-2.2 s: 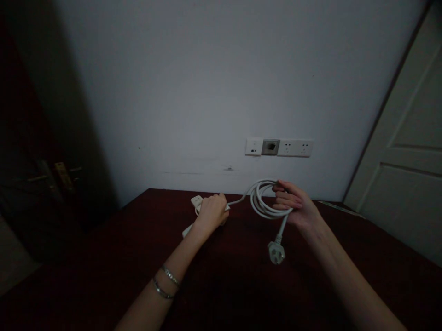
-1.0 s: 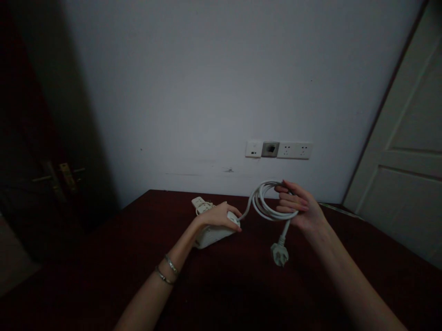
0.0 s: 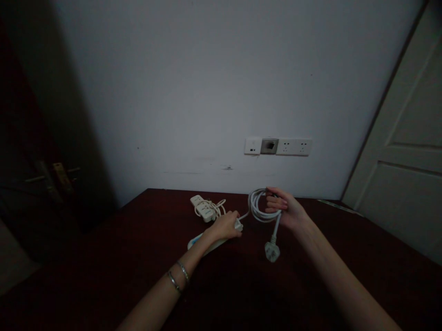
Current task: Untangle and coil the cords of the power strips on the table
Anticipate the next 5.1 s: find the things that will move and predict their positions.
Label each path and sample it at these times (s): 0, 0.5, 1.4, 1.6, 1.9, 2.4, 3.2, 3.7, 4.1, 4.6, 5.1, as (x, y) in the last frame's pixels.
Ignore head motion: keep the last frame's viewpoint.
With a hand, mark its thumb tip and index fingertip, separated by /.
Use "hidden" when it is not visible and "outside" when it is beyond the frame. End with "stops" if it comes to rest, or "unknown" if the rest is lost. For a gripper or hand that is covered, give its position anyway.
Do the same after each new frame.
white power strip with blue sockets and grey cord: (215, 238) (210, 243) (196, 234) (195, 233) (195, 233) (192, 229) (187, 224) (188, 224) (189, 222) (193, 224) (195, 222)
left hand: (240, 236)/(240, 220) (244, 246)/(242, 220) (243, 209)/(242, 211) (242, 209)/(241, 210) (242, 208)/(242, 212) (231, 190)/(229, 203) (221, 184)/(219, 199) (222, 183)/(220, 198) (228, 183)/(225, 197) (233, 182)/(230, 198) (232, 180)/(226, 198)
right hand: (268, 190)/(279, 199) (264, 200)/(274, 206) (248, 208)/(249, 210) (245, 207)/(246, 210) (243, 207)/(245, 212) (252, 207)/(246, 216) (258, 219)/(250, 213) (257, 225)/(244, 206) (256, 198)/(255, 192) (257, 192)/(263, 188) (251, 201)/(258, 183)

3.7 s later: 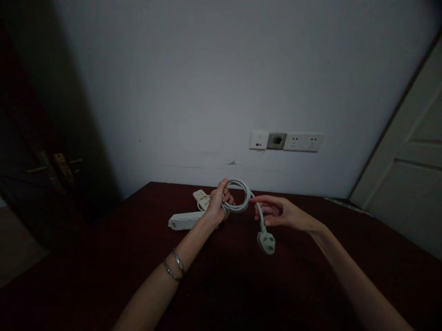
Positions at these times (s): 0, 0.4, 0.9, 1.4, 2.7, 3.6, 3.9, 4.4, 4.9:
white power strip with blue sockets and grey cord: (191, 220) (193, 218) (198, 221) (199, 219) (202, 223) (205, 222) (205, 221) (206, 219) (205, 223)
left hand: (228, 178)/(225, 194) (235, 179)/(230, 193) (241, 178)/(236, 195) (240, 176)/(233, 195) (241, 177)/(237, 202) (233, 175)/(228, 191) (232, 175)/(227, 192) (234, 177)/(233, 193) (202, 197)/(197, 213)
right hand: (265, 224)/(251, 203) (266, 196)/(264, 189) (268, 189)/(273, 186) (260, 199)/(269, 180) (268, 215)/(253, 204) (248, 219)/(238, 212) (246, 220)/(238, 213) (244, 212)/(245, 208) (243, 214)/(242, 209)

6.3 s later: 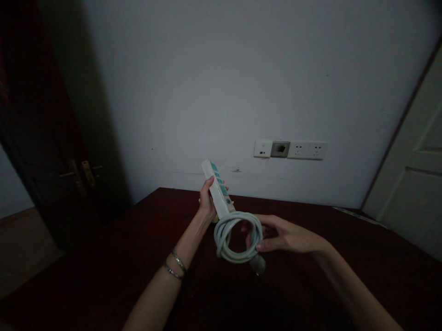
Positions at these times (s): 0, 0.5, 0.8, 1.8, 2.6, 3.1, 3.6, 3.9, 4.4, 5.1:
white power strip with blue sockets and grey cord: (218, 190) (225, 187) (226, 190) (210, 190) (222, 182) (224, 181) (225, 178) (226, 179) (230, 187) (236, 194)
left hand: (212, 178)/(221, 181) (214, 177)/(228, 173) (217, 182)/(234, 180) (200, 182)/(213, 181) (216, 179)/(219, 174) (221, 184)/(221, 172) (231, 190)/(227, 177) (234, 189)/(228, 180) (235, 194)/(232, 183) (241, 202)/(239, 192)
right hand: (257, 252)/(241, 233) (250, 221)/(243, 207) (244, 216)/(241, 205) (236, 219)/(236, 212) (244, 214)/(239, 202) (249, 208)/(245, 196) (247, 209)/(243, 197) (244, 210)/(241, 199) (241, 223)/(239, 197) (243, 210)/(237, 205)

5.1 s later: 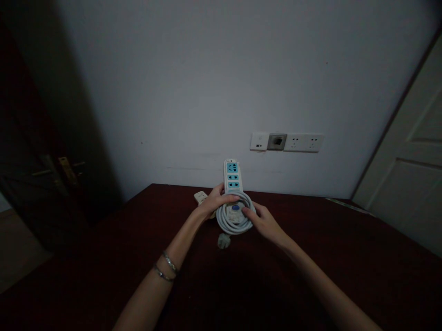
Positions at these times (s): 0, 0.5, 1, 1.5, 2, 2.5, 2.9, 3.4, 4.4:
white power strip with blue sockets and grey cord: (234, 190) (237, 192) (239, 197) (242, 198) (241, 195) (243, 197) (242, 194) (251, 193) (258, 192)
left hand: (240, 198)/(237, 188) (240, 205)/(239, 185) (238, 207)/(241, 194) (244, 210)/(243, 193) (242, 204)/(239, 188) (236, 213)/(243, 188) (234, 210)/(244, 187) (237, 207)/(236, 204) (235, 179)/(239, 203)
right hand: (241, 207)/(234, 202) (243, 207)/(238, 203) (240, 206)/(235, 203) (245, 203)/(240, 204) (246, 209)/(246, 194) (251, 220)/(241, 193) (247, 219)/(244, 193) (251, 210)/(250, 195) (262, 192)/(251, 192)

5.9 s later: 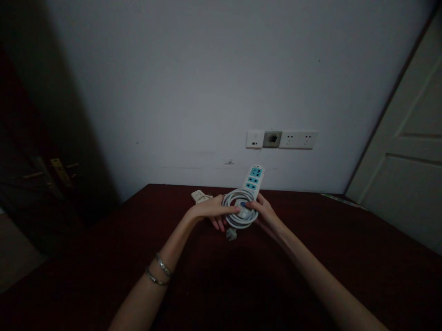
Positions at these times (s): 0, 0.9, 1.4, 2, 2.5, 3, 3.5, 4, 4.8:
white power strip with blue sockets and grey cord: (249, 191) (250, 191) (245, 195) (244, 198) (238, 199) (225, 185) (238, 196) (243, 198) (289, 202)
left hand: (240, 211)/(235, 210) (236, 198)/(233, 204) (236, 205)/(242, 196) (237, 206)/(235, 198) (243, 204)/(242, 202) (231, 188)/(228, 186) (242, 200)/(236, 195) (247, 205)/(240, 197) (296, 207)/(291, 206)
right hand: (246, 204)/(245, 194) (245, 205)/(245, 193) (244, 210)/(240, 197) (244, 212)/(239, 199) (241, 211)/(235, 198) (246, 206)/(233, 214) (248, 219)/(242, 228) (254, 225)/(248, 224) (304, 220)/(297, 226)

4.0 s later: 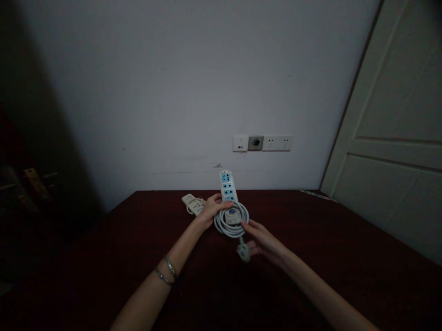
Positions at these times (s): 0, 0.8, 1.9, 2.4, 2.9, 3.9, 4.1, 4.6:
white power strip with blue sockets and grey cord: (230, 198) (272, 199) (300, 200) (300, 200) (298, 198) (290, 201) stops
left hand: (234, 204)/(228, 197) (277, 203)/(274, 203) (306, 202)/(301, 200) unknown
right hand: (241, 221)/(236, 222) (285, 214)/(280, 221) (309, 206)/(315, 219) (310, 208)/(317, 218) unknown

